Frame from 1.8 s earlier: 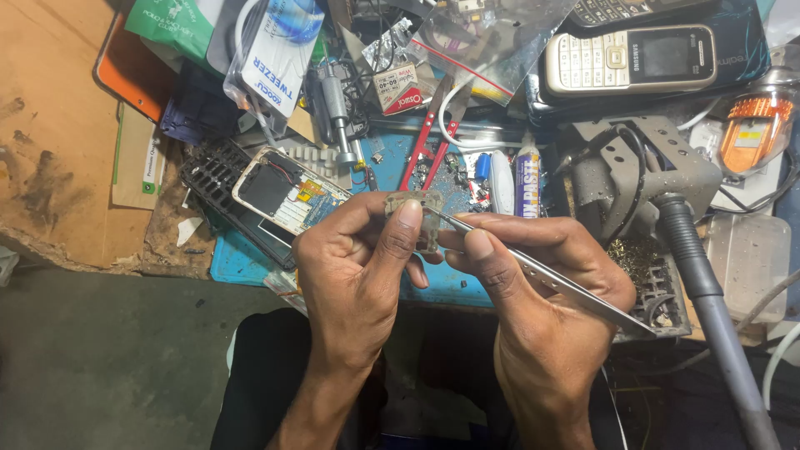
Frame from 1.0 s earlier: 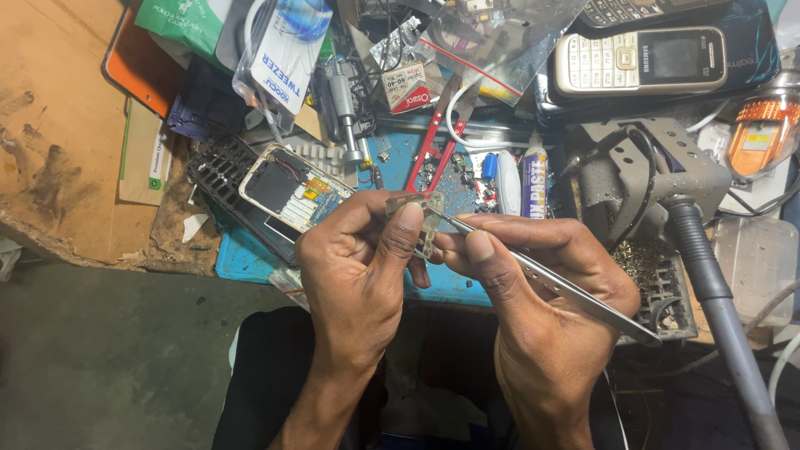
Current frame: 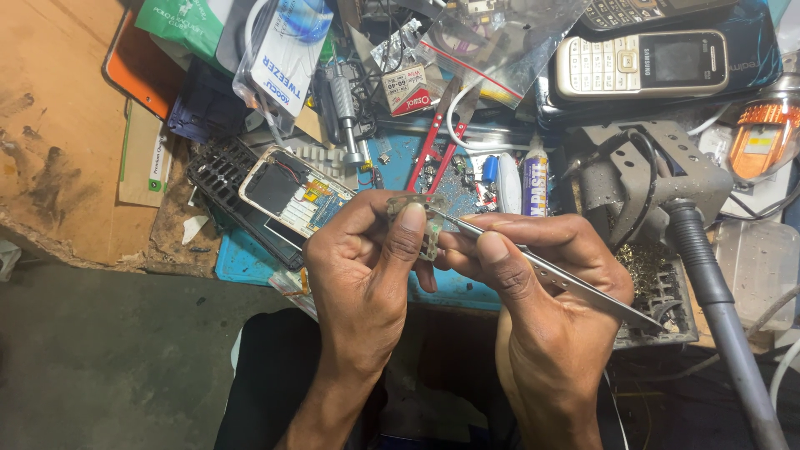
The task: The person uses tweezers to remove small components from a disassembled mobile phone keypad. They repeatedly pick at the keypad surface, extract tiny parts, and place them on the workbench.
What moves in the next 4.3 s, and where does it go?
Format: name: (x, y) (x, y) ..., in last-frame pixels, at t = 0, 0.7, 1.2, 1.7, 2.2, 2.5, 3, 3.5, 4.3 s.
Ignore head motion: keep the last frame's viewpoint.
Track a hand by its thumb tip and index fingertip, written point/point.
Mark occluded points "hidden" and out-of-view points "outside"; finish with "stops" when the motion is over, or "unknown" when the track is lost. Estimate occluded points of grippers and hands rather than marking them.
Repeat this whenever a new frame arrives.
right hand: (492, 238)/(496, 231) (481, 243)/(487, 235) (489, 239)/(493, 235) (490, 241)/(491, 237) (485, 248)/(495, 243) (494, 254)/(507, 256) (497, 250)/(509, 252) (492, 244)/(503, 249) (487, 246)/(497, 241)

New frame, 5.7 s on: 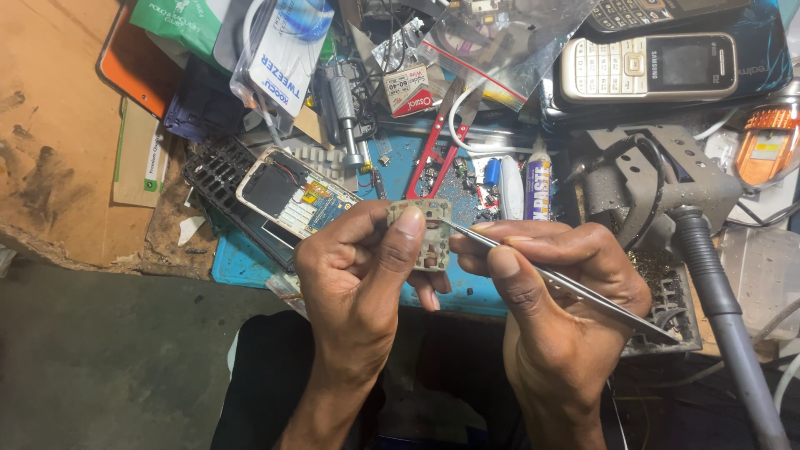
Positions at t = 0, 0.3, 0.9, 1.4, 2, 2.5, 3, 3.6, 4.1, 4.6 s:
metal tweezers: (559, 280) (555, 281) (556, 284) (555, 285) (552, 283) (547, 290) (544, 287) (542, 297) (551, 299) (566, 300)
translucent phone keypad membrane: (422, 234) (426, 237) (428, 235) (427, 236) (426, 239) (425, 240) (420, 246) (412, 251) (413, 245) (450, 253)
left hand: (409, 216)/(435, 225) (424, 227)/(435, 220) (424, 223)/(436, 219) (427, 224)/(433, 216) (425, 224)/(430, 222) (423, 225)/(431, 222) (408, 221)/(433, 241) (402, 220)/(427, 245) (398, 217)/(424, 248) (449, 240)/(455, 234)
right hand: (502, 255)/(517, 261) (498, 252)/(510, 258) (493, 250)/(508, 258) (490, 253)/(505, 260) (483, 254)/(502, 254) (474, 256)/(497, 257) (481, 264)/(501, 271) (470, 272)/(494, 276) (488, 265)/(510, 271) (498, 241)/(480, 226)

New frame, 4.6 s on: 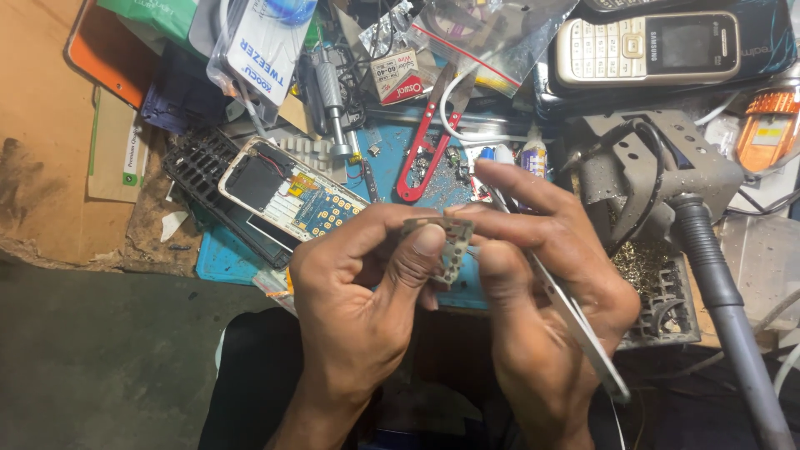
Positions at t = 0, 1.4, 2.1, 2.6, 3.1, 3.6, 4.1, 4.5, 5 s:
metal tweezers: (559, 296) (556, 313) (571, 319) (560, 312) (553, 308) (561, 310) (602, 313) stops
translucent phone keypad membrane: (440, 247) (460, 218) (470, 219) (468, 220) (469, 224) (473, 226) (491, 222) stops
left hand: (439, 234)/(446, 227) (458, 243)/(444, 220) (469, 236)/(447, 211) (467, 242)/(454, 216) (466, 245)/(456, 223) (466, 240)/(453, 228) (435, 250)/(429, 231) (432, 252)/(423, 242) (420, 247)/(418, 237)
right hand: (488, 235)/(471, 219) (469, 239)/(474, 222) (476, 230)/(490, 212) (478, 238)/(480, 227) (473, 241)/(479, 237) (479, 238)/(483, 231) (530, 220)/(537, 214) stops

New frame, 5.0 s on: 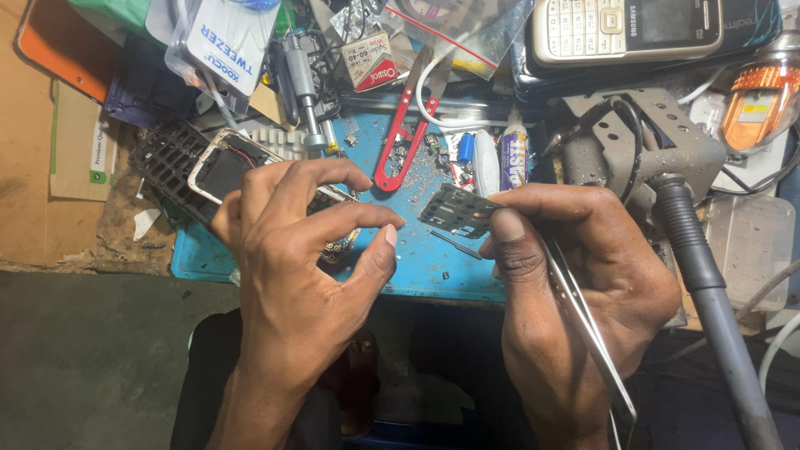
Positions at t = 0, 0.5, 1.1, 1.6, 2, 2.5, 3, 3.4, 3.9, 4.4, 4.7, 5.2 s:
metal tweezers: (576, 306) (573, 306) (573, 307) (576, 309) (568, 314) (561, 304) (554, 284) (564, 275) (539, 259) stops
translucent phone keypad membrane: (461, 211) (459, 211) (460, 209) (460, 209) (443, 216) (428, 224) (388, 216) (382, 210) (393, 215) stops
left hand: (397, 240)/(394, 230) (402, 245)/(394, 230) (401, 254)/(388, 238) (397, 251)/(393, 232) (350, 210)/(359, 198) (428, 231)/(427, 200) (380, 208)/(400, 193) (374, 203)/(392, 184) (384, 208)/(409, 202) stops
right hand: (501, 209)/(508, 199) (499, 211)/(503, 197) (500, 207)/(508, 193) (502, 202)/(510, 188) (483, 216)/(489, 208) (463, 220)/(460, 208) (483, 216)/(500, 202) (466, 224)/(493, 196) (458, 231)/(482, 227) (461, 237)/(482, 222) (459, 235)/(483, 229) (465, 233)/(489, 230)

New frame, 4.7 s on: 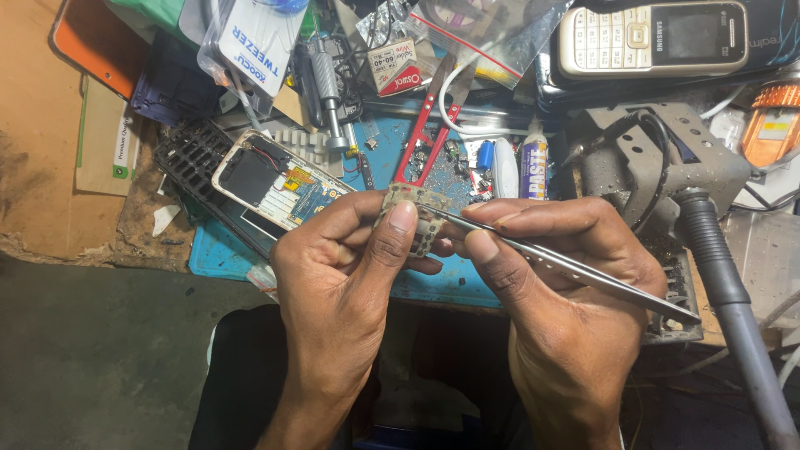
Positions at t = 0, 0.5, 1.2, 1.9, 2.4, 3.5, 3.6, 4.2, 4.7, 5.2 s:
metal tweezers: (560, 262) (561, 260) (526, 272) (537, 266) (544, 267) (548, 263) (549, 263) (551, 265) (545, 265) (557, 262)
translucent phone keypad membrane: (414, 219) (417, 217) (363, 182) (366, 182) (353, 174) (340, 166) (339, 165) (339, 166) (342, 165) (351, 171)
left hand: (405, 208)/(428, 205) (402, 210)/(431, 208) (366, 197)/(367, 172) (368, 196)/(371, 176) (350, 190)/(343, 161) (337, 187)/(342, 159) (335, 187)/(342, 158) (334, 187)/(342, 158) (334, 188)/(342, 159) (338, 185)/(356, 159)
right hand: (481, 239)/(505, 234) (488, 238)/(512, 235) (444, 255)/(453, 239) (456, 251)/(464, 236) (457, 256)/(464, 241) (463, 250)/(472, 239) (462, 251)/(471, 240) (463, 250)/(469, 238) (460, 254)/(467, 239) (471, 241)/(483, 226)

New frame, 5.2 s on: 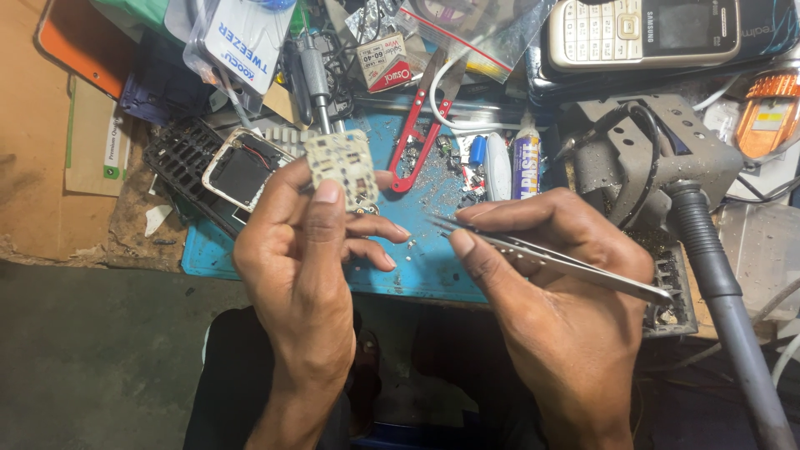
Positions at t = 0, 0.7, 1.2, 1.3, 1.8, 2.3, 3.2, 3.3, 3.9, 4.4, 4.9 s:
metal tweezers: (548, 257) (545, 260) (554, 257) (557, 257) (565, 257) (567, 257) (568, 259) (570, 259) (513, 275) (517, 271) (534, 267)
translucent phone keypad membrane: (341, 169) (398, 177) (408, 181) (410, 178) (423, 166) (422, 165) (427, 166) (422, 161) (350, 126) (367, 131) (370, 133)
left hand: (328, 182)/(347, 157) (397, 200)/(393, 188) (406, 203)/(410, 189) (410, 199)/(414, 184) (416, 188)/(424, 192) (413, 184)/(427, 189) (418, 189)/(432, 193) (414, 188)/(425, 190) (343, 169)/(357, 160) (352, 179)/(361, 160) (358, 179)/(361, 154)
right hand: (462, 237)/(474, 222) (463, 235)/(489, 220) (476, 229)/(501, 226) (478, 229)/(503, 222) (489, 229)/(516, 225) (486, 230)/(516, 226) (495, 227)/(520, 228) (496, 227)/(521, 228) (441, 261)/(446, 244) (444, 263)/(447, 243) (453, 251)/(458, 234)

